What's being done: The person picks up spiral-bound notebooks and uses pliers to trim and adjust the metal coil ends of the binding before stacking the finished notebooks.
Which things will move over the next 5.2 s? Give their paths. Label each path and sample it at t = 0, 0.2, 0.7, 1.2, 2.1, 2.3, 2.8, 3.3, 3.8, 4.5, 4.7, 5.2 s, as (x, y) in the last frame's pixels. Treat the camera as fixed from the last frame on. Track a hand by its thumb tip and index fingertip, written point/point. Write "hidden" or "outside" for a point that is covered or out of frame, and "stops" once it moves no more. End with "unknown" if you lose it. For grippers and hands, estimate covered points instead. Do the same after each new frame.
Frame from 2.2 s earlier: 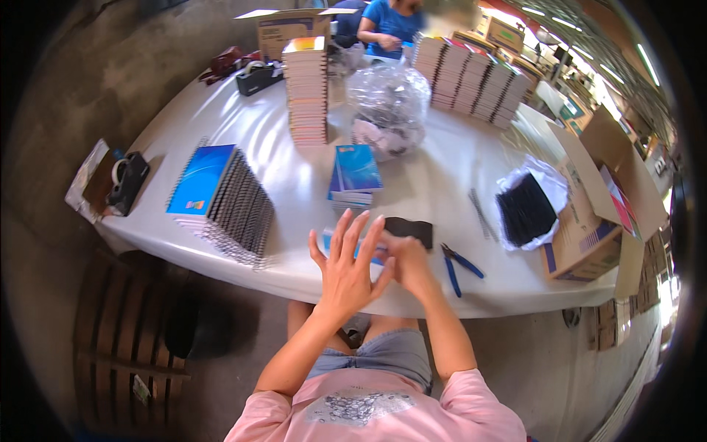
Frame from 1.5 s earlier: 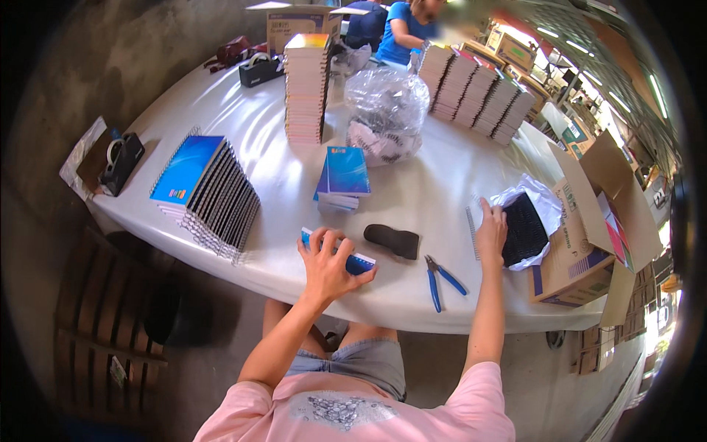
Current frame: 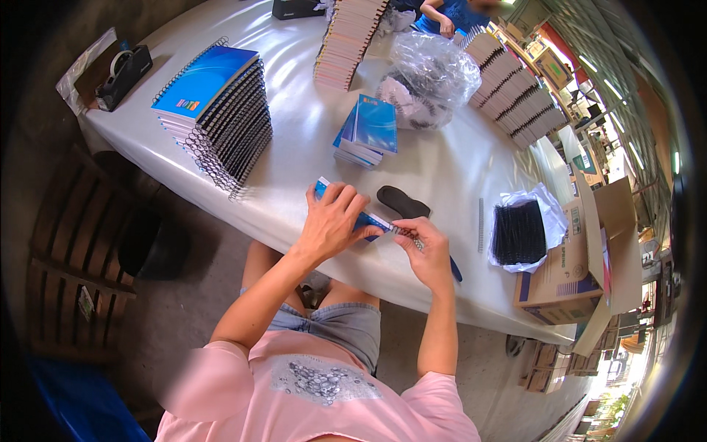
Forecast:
blue notebook: (353, 214) (356, 215) (360, 222) (364, 219) (367, 217) (368, 218) (365, 222) (364, 225) (360, 222) (358, 224) (361, 223) (362, 214)
black spiral coil: (409, 235) (399, 262) (401, 253) (408, 251) (398, 224) (398, 225) (402, 238) (401, 258) (391, 243) (376, 234) (374, 228) (375, 204)
black rubber pad: (403, 202) (398, 203) (402, 215) (425, 213) (406, 199) (406, 199) (408, 202) (398, 221) (407, 221) (368, 210) (367, 202) (410, 190)
blue-handled pliers: (454, 267) (454, 267) (454, 267) (454, 267) (454, 267) (454, 267) (454, 267) (454, 267) (454, 267) (454, 267) (454, 267) (437, 256)
left hand: (380, 232)/(363, 202) (379, 236)/(358, 205) (381, 239)/(356, 206) (382, 231)/(359, 204) (380, 225)/(370, 206) (381, 227)/(369, 206) (378, 235)/(357, 211) (376, 240)/(357, 216) (369, 238)/(351, 208) (365, 232)/(338, 180) (365, 235)/(338, 180) (349, 198)/(331, 161)
right hand: (397, 234)/(397, 215) (404, 221)/(402, 204) (402, 224)/(398, 216) (414, 218)/(412, 197) (396, 230)/(403, 218) (398, 231)/(406, 221) (412, 209)/(412, 195) (403, 233)/(392, 215) (396, 226)/(389, 214) (376, 204)/(366, 194) (370, 200)/(363, 189) (427, 261)/(448, 242)

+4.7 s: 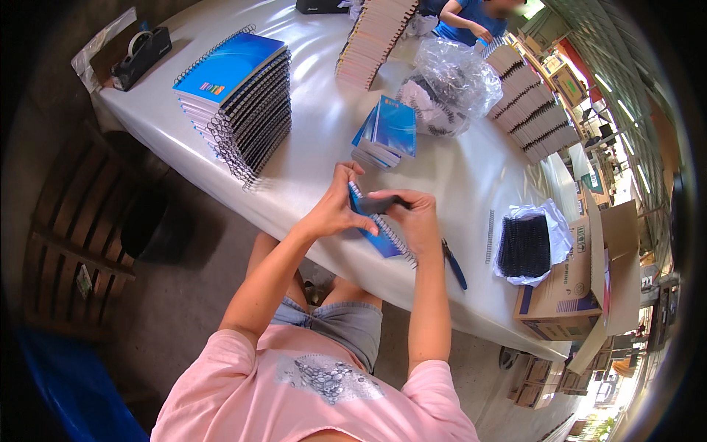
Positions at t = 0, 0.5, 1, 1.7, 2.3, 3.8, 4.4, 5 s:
blue notebook: (376, 224) (377, 216) (374, 190) (374, 182) (396, 189) (240, 62) stops
blue notebook: (397, 126) (397, 126) (397, 126) (397, 126) (397, 126) (402, 132) (367, 205) (350, 196)
black spiral coil: (389, 230) (392, 207) (389, 186) (384, 178) (411, 168) (260, 77) stops
black spiral coil: (489, 235) (489, 235) (489, 235) (489, 235) (489, 235) (489, 235) (489, 235) (463, 202)
black rubber pad: (384, 203) (426, 195) stops
blue-handled pliers: (451, 261) (446, 263) (399, 234) (379, 237) (469, 264) stops
left hand: (378, 236)/(356, 179) (367, 198)/(351, 159) (369, 201)/(344, 157) (361, 195)/(338, 164) (324, 172)/(325, 144) (114, 131)/(99, 117) (385, 222)/(383, 187) (389, 222)/(379, 203)
right hand: (387, 202)/(380, 190) (435, 267)/(457, 250) (383, 249)/(396, 220) (383, 253)/(376, 227) (422, 205)/(434, 177) (401, 123)/(423, 119) (385, 216)/(391, 196) (454, 211)/(459, 197)

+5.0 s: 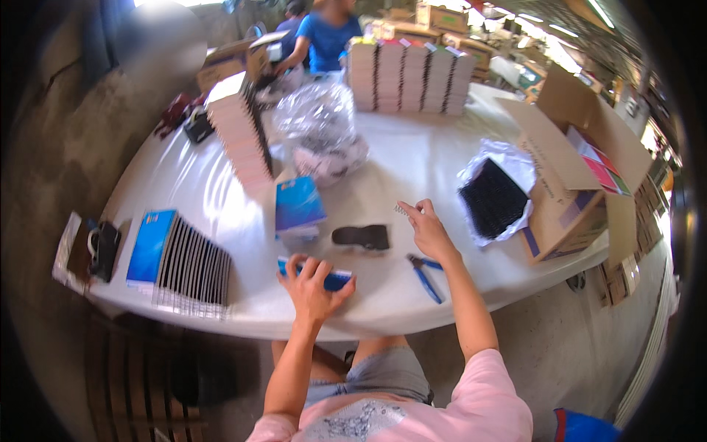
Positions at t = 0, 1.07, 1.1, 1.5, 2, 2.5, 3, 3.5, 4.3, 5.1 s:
blue notebook: (316, 274) (329, 277) (329, 277) (334, 278) (334, 278) (333, 282) (330, 287) (343, 285) (355, 275) (352, 274)
black spiral coil: (411, 212) (368, 276) (368, 276) (383, 283) (384, 291) (370, 287) (348, 289) (353, 286) (353, 268) (357, 269)
black rubber pad: (361, 236) (361, 236) (361, 236) (371, 235) (371, 254) (368, 257) (326, 275) (330, 265) (370, 223) (369, 232)
left hand: (350, 279)/(330, 270) (356, 284)/(336, 267) (356, 284)/(336, 268) (358, 286)/(332, 272) (355, 288)/(330, 276) (347, 287)/(318, 272) (342, 289)/(298, 262) (345, 290)/(300, 258) (343, 276)/(315, 264) (335, 276)/(321, 267)
right hand: (410, 224)/(406, 209) (364, 281)/(355, 268) (368, 284)/(357, 273) (385, 238)/(370, 227) (377, 261)/(364, 257) (361, 267)/(350, 258) (345, 267)/(331, 258) (340, 262)/(329, 254) (387, 234)/(384, 217) (339, 274)/(338, 266)

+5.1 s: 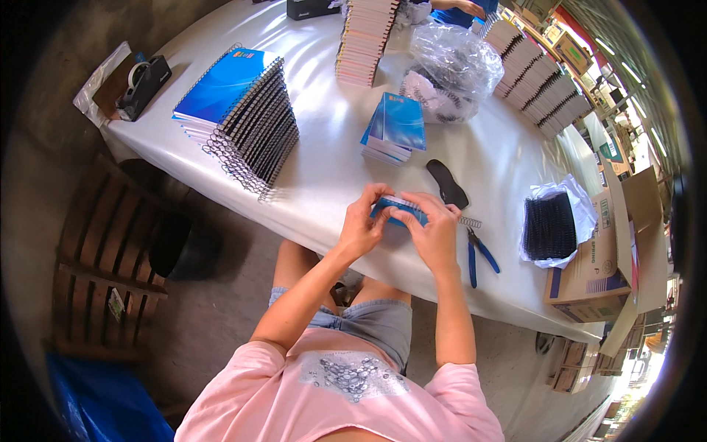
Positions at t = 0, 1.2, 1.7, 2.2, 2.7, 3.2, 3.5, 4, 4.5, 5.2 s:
blue notebook: (409, 213) (401, 215) (404, 217) (405, 216) (405, 238) (398, 217) (399, 217) (394, 232) stops
black spiral coil: (440, 213) (440, 217) (435, 215) (440, 229) (430, 237) (430, 218) (431, 218) (425, 221) (428, 222) (430, 225)
left hand: (396, 207)/(387, 192) (399, 211)/(393, 198) (398, 208)/(391, 194) (389, 247)/(387, 251) (386, 234)/(387, 234) (391, 208)/(378, 196) (390, 234)/(380, 204) (387, 248)/(375, 218) (390, 251)/(372, 215) (390, 264)/(388, 252)
right hand: (405, 207)/(408, 199) (407, 208)/(408, 201) (409, 211)/(412, 200) (411, 244)/(414, 232) (409, 242)/(410, 232) (405, 213)/(407, 205) (402, 208)/(407, 197) (404, 221)/(409, 207) (405, 222)/(411, 208) (408, 227)/(412, 213)

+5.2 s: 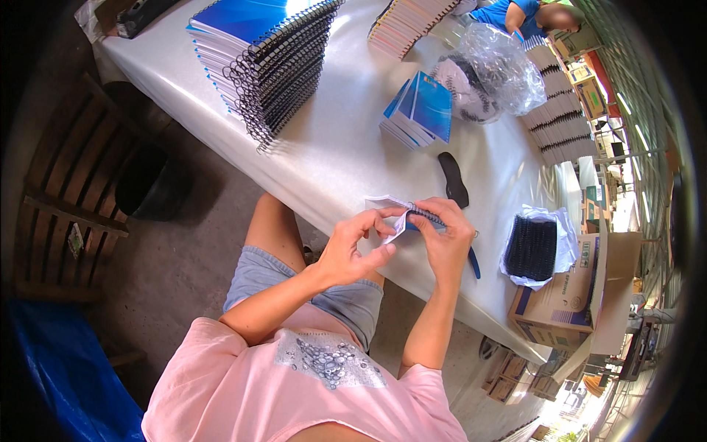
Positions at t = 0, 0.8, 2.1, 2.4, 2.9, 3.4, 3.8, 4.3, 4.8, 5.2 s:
blue notebook: (402, 218) (398, 226) (409, 224) (414, 223) (425, 226) (410, 204) (405, 205) stops
black spiral coil: (437, 220) (431, 225) (433, 227) (437, 226) (455, 220) (441, 204) (438, 209) (441, 197) (443, 204) (445, 206)
left hand: (389, 251)/(388, 237) (386, 213)/(384, 200) (407, 223)/(406, 213) (413, 225)/(413, 216) (422, 227)/(436, 190) (395, 194)/(412, 175) (401, 194)/(411, 176) (402, 186)/(410, 172) (400, 190)/(405, 175) (399, 182)/(396, 160)
right hand: (413, 215)/(421, 203) (406, 224)/(414, 211) (418, 227)/(430, 216) (423, 227)/(434, 214) (446, 222)/(450, 210) (419, 190)/(417, 185) (417, 191)/(414, 186) (422, 189)/(418, 183) (417, 188)/(416, 184) (419, 182)/(417, 179)

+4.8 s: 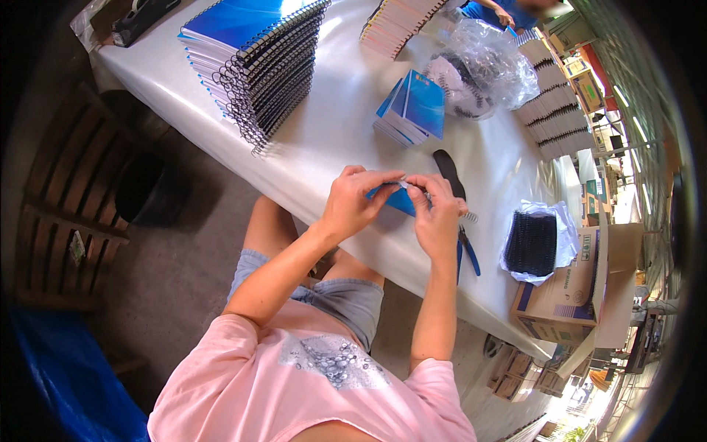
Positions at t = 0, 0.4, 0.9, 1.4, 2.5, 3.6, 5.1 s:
blue notebook: (401, 199) (400, 197) (400, 198) (410, 224) (393, 202) (397, 203) (417, 223)
black spiral coil: (437, 200) (439, 202) (435, 203) (455, 218) (429, 210) (432, 211) (429, 228)
left hand: (394, 187)/(398, 172) (392, 180)/(388, 157) (383, 204)/(385, 177) (378, 231)/(357, 185) (386, 192)/(386, 175) (388, 192)/(389, 178) (417, 227)/(396, 181)
right hand: (411, 185)/(409, 181) (413, 179)/(411, 177) (408, 187)/(414, 175) (434, 208)/(426, 194) (408, 192)/(404, 185) (408, 189)/(406, 186) (444, 195)/(454, 166)

